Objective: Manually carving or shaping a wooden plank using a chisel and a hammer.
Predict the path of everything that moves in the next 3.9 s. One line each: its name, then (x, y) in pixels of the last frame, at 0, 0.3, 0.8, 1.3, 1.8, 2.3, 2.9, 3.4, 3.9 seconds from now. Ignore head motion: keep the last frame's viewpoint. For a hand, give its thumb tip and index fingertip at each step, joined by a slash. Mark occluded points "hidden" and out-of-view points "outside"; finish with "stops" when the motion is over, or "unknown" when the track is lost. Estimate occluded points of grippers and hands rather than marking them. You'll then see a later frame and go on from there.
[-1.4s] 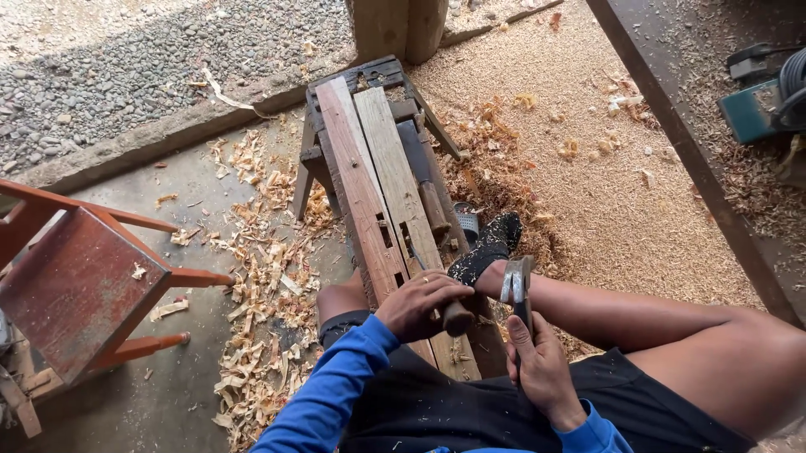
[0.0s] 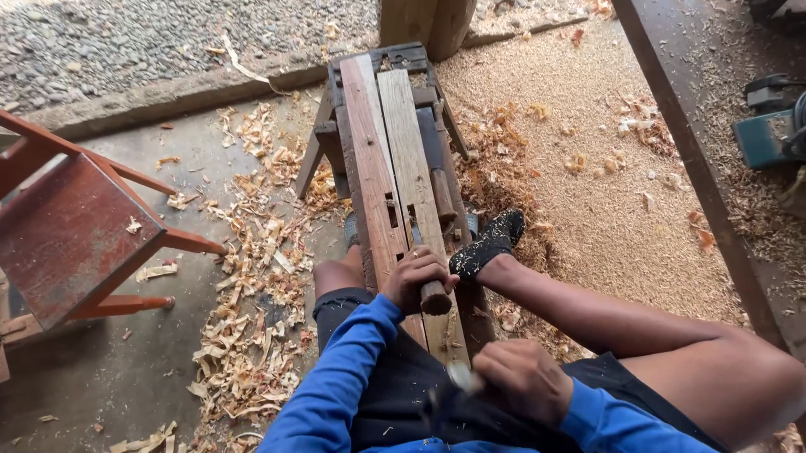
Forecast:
wooden-handled chisel: (426, 273) (428, 274) (432, 275) (432, 274) (412, 142) (415, 194) (413, 201) (414, 213) (401, 153)
steel claw hammer: (469, 381) (462, 326) (490, 383) (505, 309) (520, 289) (528, 287) (540, 270) (440, 198) (527, 268)
left hand: (458, 285)/(446, 280) (457, 286)/(445, 286) (456, 281)/(447, 279) (460, 286)/(450, 281) (440, 110)/(430, 123) (451, 175)/(434, 182) (440, 188)/(425, 190) (443, 206)/(432, 193) (410, 107)/(409, 116)
right hand: (483, 381)/(482, 360) (479, 328)/(492, 319) (482, 366)/(496, 352) (490, 330)/(509, 323) (499, 298)/(500, 284) (519, 299)/(513, 298) (549, 252)/(502, 245) (447, 229)/(465, 213) (522, 275)/(510, 285)

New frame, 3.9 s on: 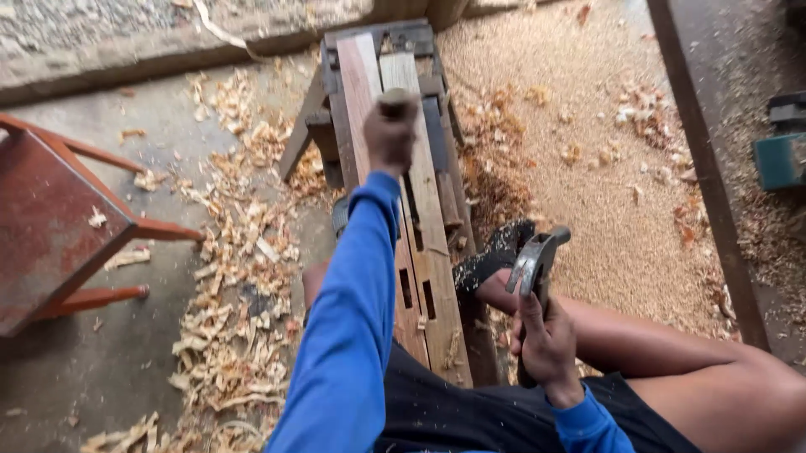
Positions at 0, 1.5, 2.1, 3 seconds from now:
wooden-handled chisel: (402, 148) (423, 250) (404, 158) (443, 172)
steel claw hammer: (534, 287) (507, 227) (521, 268) (524, 267)
left hand: (415, 97)/(412, 105) (449, 217)/(441, 220) (425, 115)/(425, 123) (483, 148)/(466, 149)
right hand: (530, 296)/(514, 301) (473, 289)/(487, 256) (522, 262)/(510, 283) (520, 272)/(501, 278)

